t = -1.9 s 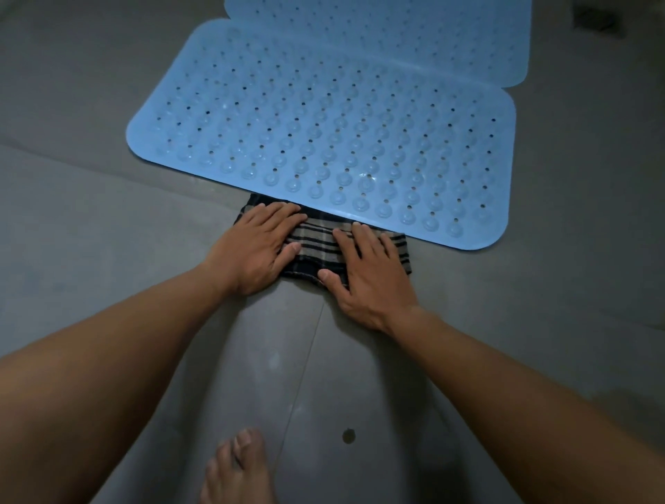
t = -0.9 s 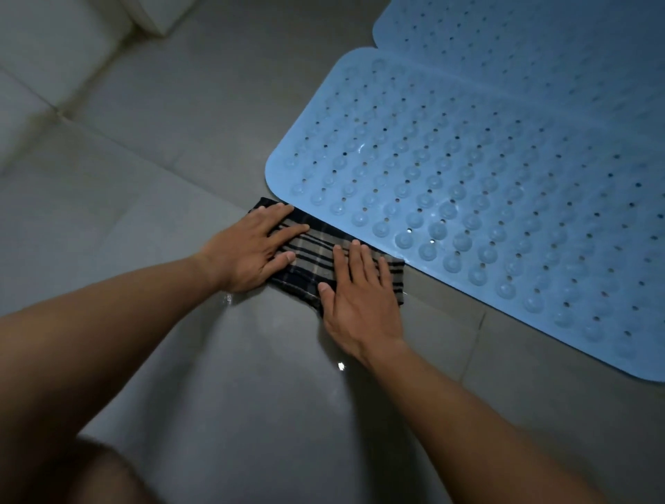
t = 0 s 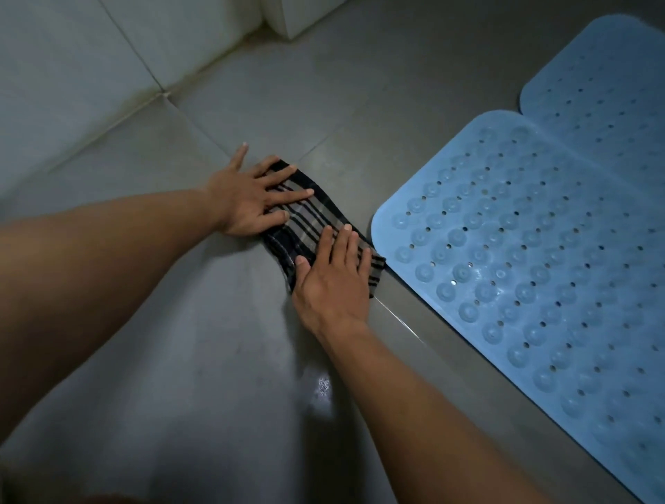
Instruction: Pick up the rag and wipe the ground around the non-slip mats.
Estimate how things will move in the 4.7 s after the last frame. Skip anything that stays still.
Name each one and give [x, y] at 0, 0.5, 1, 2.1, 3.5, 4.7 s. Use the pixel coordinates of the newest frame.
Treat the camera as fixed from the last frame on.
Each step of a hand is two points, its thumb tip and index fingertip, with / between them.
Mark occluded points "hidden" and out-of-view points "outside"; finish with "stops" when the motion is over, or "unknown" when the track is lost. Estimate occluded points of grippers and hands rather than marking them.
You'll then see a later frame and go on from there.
black and grey plaid rag: [312, 225] [309, 167] [340, 133] [388, 100] [476, 37] [535, 1]
left hand: [291, 210]/[312, 184] [294, 155]/[311, 128] [322, 122]/[337, 98] [370, 90]/[381, 68] [461, 31]/[476, 7] outside
right hand: [305, 254]/[333, 224] [305, 189]/[336, 163] [339, 147]/[367, 123] [390, 109]/[417, 87] [484, 41]/[508, 25] [562, 8]/outside

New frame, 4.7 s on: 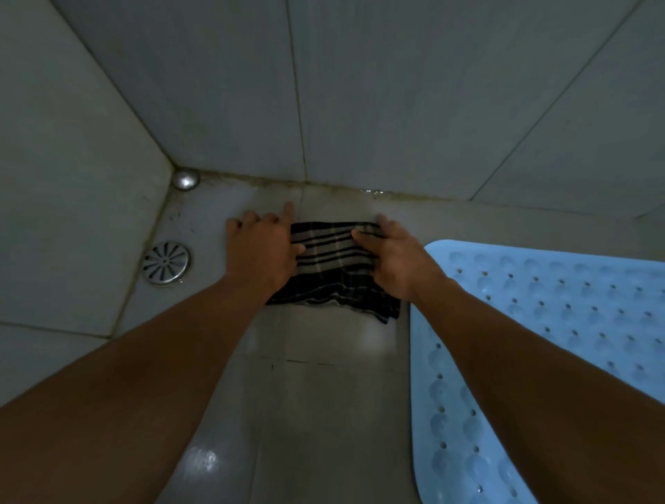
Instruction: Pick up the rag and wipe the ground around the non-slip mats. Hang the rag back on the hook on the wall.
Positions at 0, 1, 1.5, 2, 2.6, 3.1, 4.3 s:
black and grey plaid rag: [330, 266] outside hidden hidden hidden hidden hidden

